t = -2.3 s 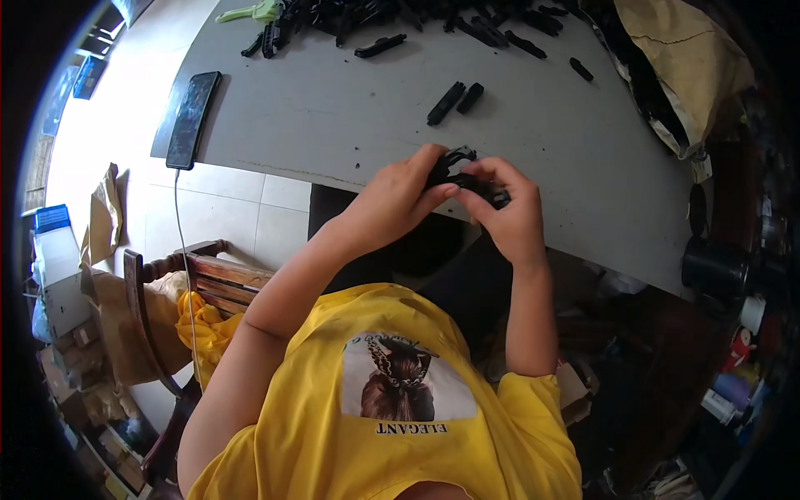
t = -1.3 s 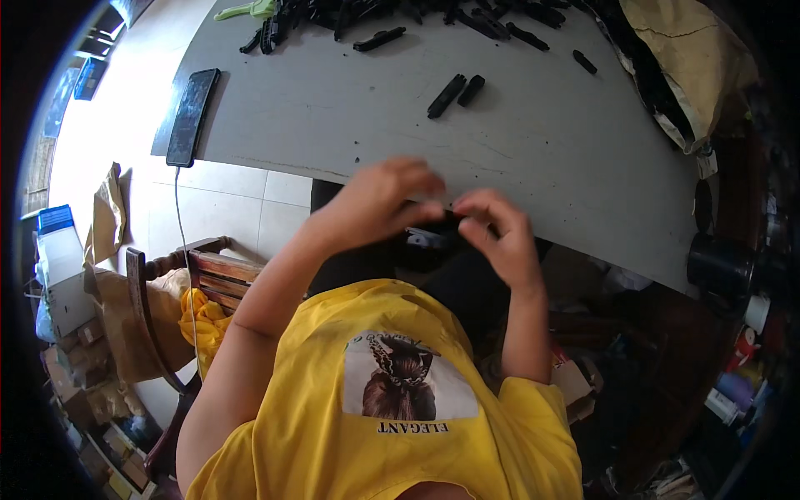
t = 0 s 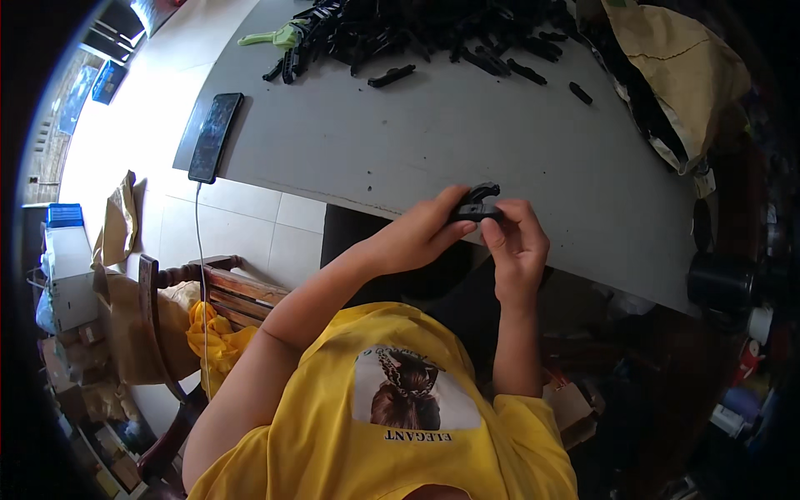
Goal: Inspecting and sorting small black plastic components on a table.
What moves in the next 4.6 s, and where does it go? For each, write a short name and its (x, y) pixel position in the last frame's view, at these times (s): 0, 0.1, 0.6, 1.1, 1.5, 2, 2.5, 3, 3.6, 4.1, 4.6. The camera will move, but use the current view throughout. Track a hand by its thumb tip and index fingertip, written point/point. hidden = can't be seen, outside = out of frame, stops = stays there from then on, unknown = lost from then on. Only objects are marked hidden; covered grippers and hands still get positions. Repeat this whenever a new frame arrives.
long black plastic part: (475, 196) (479, 203) (450, 253) hidden hidden hidden hidden hidden hidden hidden hidden
short black plastic part: (479, 214) (481, 219) (458, 262) hidden hidden hidden hidden hidden hidden hidden hidden
bunch of long black plastic parts: hidden hidden (459, 26) (459, 26) (488, 30) (504, 58) (479, 43) (470, 62) (426, 100) (435, 97) (435, 97)
bunch of short black plastic parts: hidden hidden hidden (643, 111) (635, 119) (605, 101) (554, 76) (534, 88) (512, 139) (527, 130) (527, 130)
short black plastic part: hidden hidden hidden hidden hidden hidden hidden hidden (493, 215) (514, 215) (477, 236)
left hand: (471, 227)/(471, 198) (469, 234)/(475, 204) (434, 266)/(443, 244) (504, 105)/(514, 80) (529, 62)/(522, 31) (537, 91)/(536, 66) (519, 59)/(515, 26) (500, 83)/(501, 51) (455, 133)/(466, 94) (413, 173)/(428, 158) (442, 246)/(461, 223)
right hand: (488, 221)/(490, 209) (479, 228)/(488, 210) (470, 258)/(470, 242) (633, 120)/(652, 116) (651, 111)/(667, 111) (600, 92)/(617, 89) (537, 52)/(553, 39) (518, 75)/(528, 57) (485, 127)/(497, 100) (504, 230)/(499, 218) (484, 244)/(489, 224)

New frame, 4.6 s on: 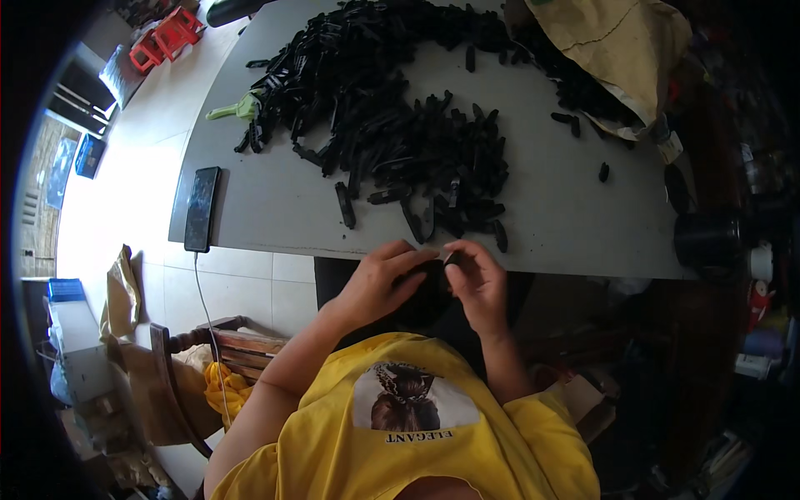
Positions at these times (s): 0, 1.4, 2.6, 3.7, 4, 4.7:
long black plastic part: (411, 221) (406, 213) (440, 265) hidden hidden hidden
short black plastic part: (500, 235) (497, 234) (443, 283) hidden hidden hidden
long black plastic part: (429, 217) (429, 217) (429, 217) (422, 224) (415, 220) (438, 278)
short black plastic part: hidden (449, 224) (449, 224) (444, 220) (466, 239) (451, 283)
left hand: (416, 275)/(427, 252) (413, 242)/(411, 225) (435, 295)/(428, 259) (412, 229)/(427, 211) (415, 235)/(412, 220) (432, 296)/(436, 269)
right hand: (451, 266)/(453, 247) (496, 250)/(506, 236) (449, 290)/(454, 281) (445, 223)/(456, 218) (455, 238)/(463, 227) (437, 286)/(442, 263)

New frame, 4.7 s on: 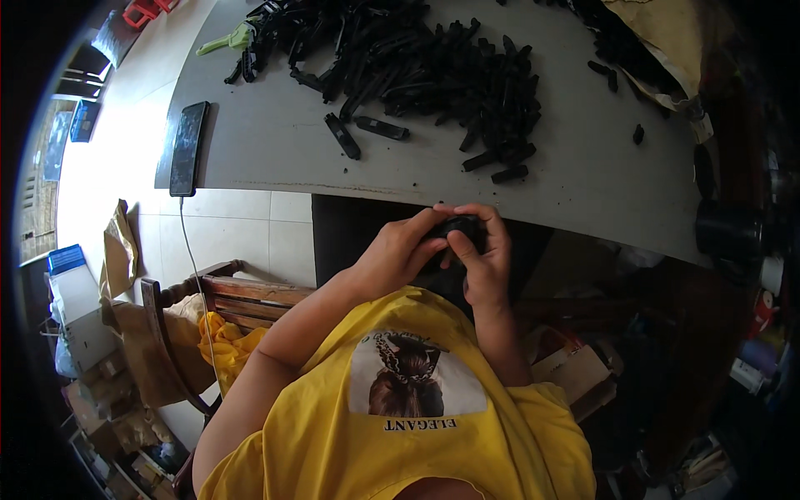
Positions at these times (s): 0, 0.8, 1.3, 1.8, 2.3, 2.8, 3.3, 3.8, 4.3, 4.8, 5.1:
long black plastic part: (342, 135) (384, 180) (451, 209) (455, 210) hidden hidden hidden hidden hidden hidden hidden
short black plastic part: (509, 174) (471, 216) (457, 226) (464, 216) hidden hidden hidden hidden hidden hidden hidden
long black plastic part: (381, 127) (381, 127) (381, 127) (381, 127) (395, 162) (443, 188) hidden hidden hidden hidden hidden
short black plastic part: (479, 160) (479, 160) (479, 160) (479, 160) (494, 179) (478, 213) hidden hidden hidden hidden hidden
long black plastic part: hidden hidden hidden hidden hidden hidden hidden (390, 130) (447, 170) (460, 209) hidden
short black plastic part: hidden hidden hidden hidden hidden hidden hidden (483, 137) (468, 182) (480, 214) hidden
left hand: (445, 245)/(452, 214) (383, 198)/(381, 175) (444, 242)/(444, 205) (429, 217)/(439, 185) (397, 173)/(394, 151) (448, 227)/(443, 184) (429, 170)/(427, 147) (385, 133)/(385, 121) (452, 195)/(450, 165) (449, 233)/(463, 189) (432, 184)/(440, 157)
right hand: (453, 235)/(459, 207) (477, 221)/(483, 208) (464, 230)/(465, 215) (478, 205)/(481, 181) (489, 174)/(496, 170) (452, 207)/(470, 202) (475, 179)/(490, 171) (480, 149)/(492, 131) (463, 194)/(468, 177) (464, 214)/(469, 186) (463, 226)/(462, 214)

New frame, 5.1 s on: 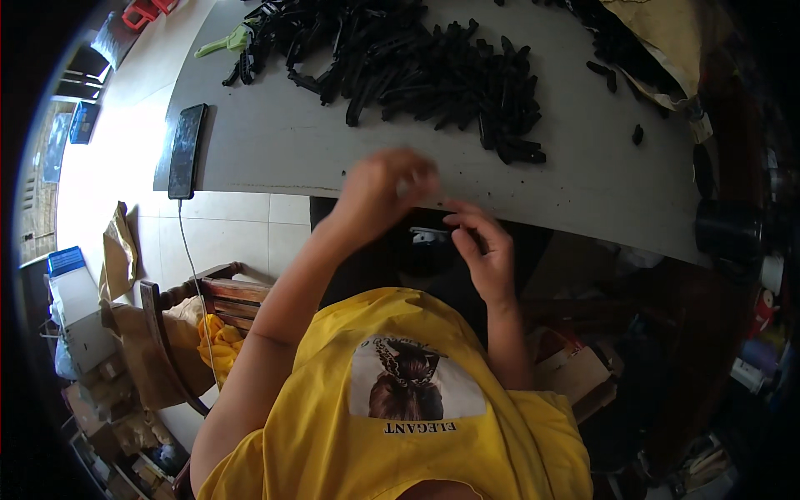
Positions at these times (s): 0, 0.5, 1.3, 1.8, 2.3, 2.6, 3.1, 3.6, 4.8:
long black plastic part: hidden (385, 96) (471, 188) hidden hidden hidden hidden hidden hidden
short black plastic part: (529, 156) (528, 169) (468, 202) hidden hidden hidden hidden hidden hidden
long black plastic part: hidden hidden (418, 136) (418, 136) (410, 149) (454, 177) (471, 206) hidden hidden
short black plastic part: hidden hidden hidden (529, 189) (488, 192) (454, 196) (486, 213) hidden hidden
long black plastic part: hidden hidden hidden hidden hidden hidden (435, 110) (436, 108) (465, 240)
short black plastic part: hidden hidden hidden hidden hidden (497, 138) (497, 138) (501, 144) (491, 205)
left hand: (426, 185)/(434, 158) (395, 100)/(382, 91) (448, 214)/(458, 183) (408, 160)/(425, 137) (394, 154)/(397, 142) (439, 179)/(443, 166) (456, 227)/(468, 194) (429, 120)/(427, 104) (450, 249)/(463, 218)
right hand: (458, 227)/(458, 216) (528, 173)/(536, 160) (477, 209)/(493, 192) (507, 171)/(517, 157) (506, 169)/(508, 152) (469, 196)/(456, 179) (476, 206)/(474, 195) (496, 148)/(509, 137) (471, 261)/(491, 222)

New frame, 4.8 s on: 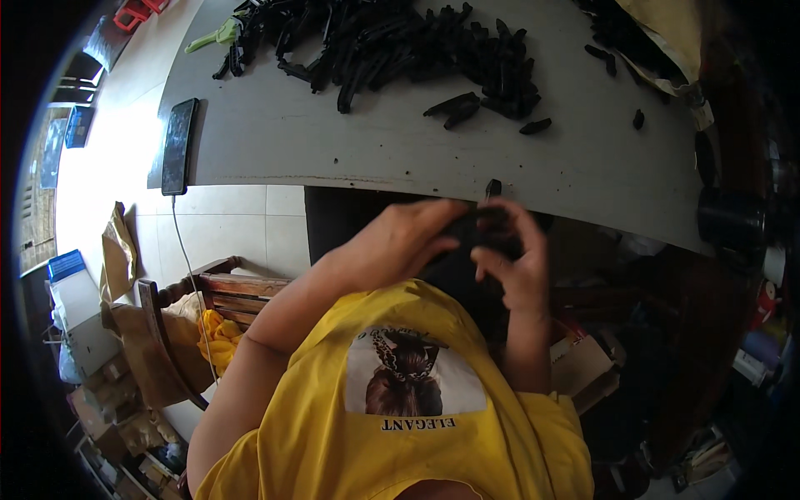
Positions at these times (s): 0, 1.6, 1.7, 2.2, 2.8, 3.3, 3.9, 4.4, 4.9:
long black plastic part: (450, 105) (471, 176) (467, 169) hidden hidden hidden hidden hidden hidden
long black plastic part: hidden hidden hidden (409, 71) (421, 117) (449, 160) (488, 187) hidden hidden
short black plastic part: (461, 115) (461, 115) (461, 115) (461, 115) (441, 161) (468, 179) (512, 181) hidden hidden
long black plastic part: hidden hidden hidden hidden (439, 80) (439, 80) (439, 80) (451, 118) (483, 155)
short black plastic part: (535, 126) (535, 126) (535, 126) (535, 126) (535, 126) (535, 126) (535, 126) (548, 151) (496, 183)
left hand: (450, 237)/(463, 204) (454, 188)/(463, 163) (452, 185)/(461, 160) (412, 87)/(405, 61) (400, 124)/(407, 120) (445, 194)/(446, 164) (469, 186)/(483, 163) (441, 114)/(449, 110) (481, 185)/(480, 152)
right hand: (472, 249)/(492, 209) (483, 177)/(502, 154) (477, 174)/(491, 149) (483, 130)/(485, 108) (444, 160)/(443, 148) (452, 178)/(470, 156) (510, 174)/(517, 170) (533, 149)/(548, 144) (489, 195)/(496, 176)

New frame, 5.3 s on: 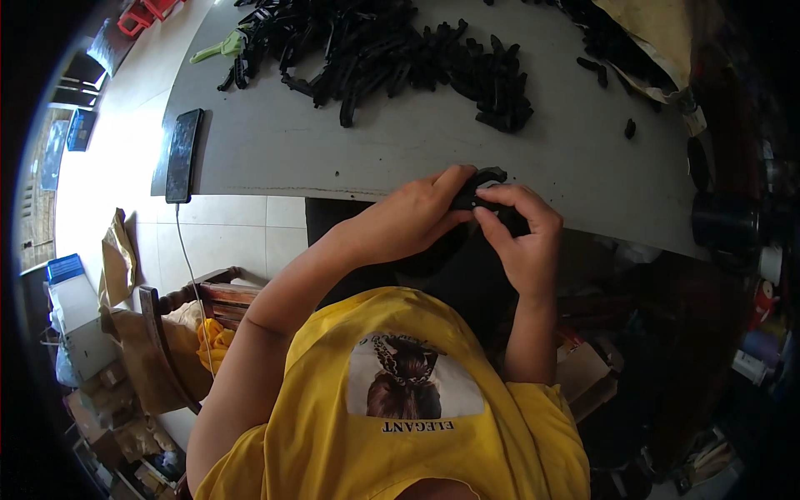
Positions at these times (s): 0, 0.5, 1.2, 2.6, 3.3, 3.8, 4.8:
long black plastic part: (479, 181) (467, 200) (478, 234) hidden hidden hidden hidden
short black plastic part: (495, 207) (484, 222) (483, 239) hidden hidden hidden hidden
long black plastic part: hidden (347, 108) (347, 108) (414, 163) (449, 201) hidden hidden
short black plastic part: hidden hidden hidden (445, 194) (451, 218) hidden hidden
long black plastic part: hidden hidden hidden (292, 87) (292, 87) (294, 86) (417, 173)
short black plastic part: hidden hidden hidden (521, 117) (521, 117) (521, 117) (439, 189)
left hand: (462, 216)/(469, 173) (444, 231)/(459, 195) (449, 264)/(441, 227) (423, 184)/(411, 162) (439, 236)/(446, 212) (307, 107)/(318, 90) (434, 212)/(426, 170)
right hand: (478, 211)/(486, 190) (458, 227)/(485, 186) (505, 203)/(486, 197) (437, 196)/(435, 168) (450, 217)/(459, 188) (486, 202)/(480, 190) (444, 188)/(445, 175)

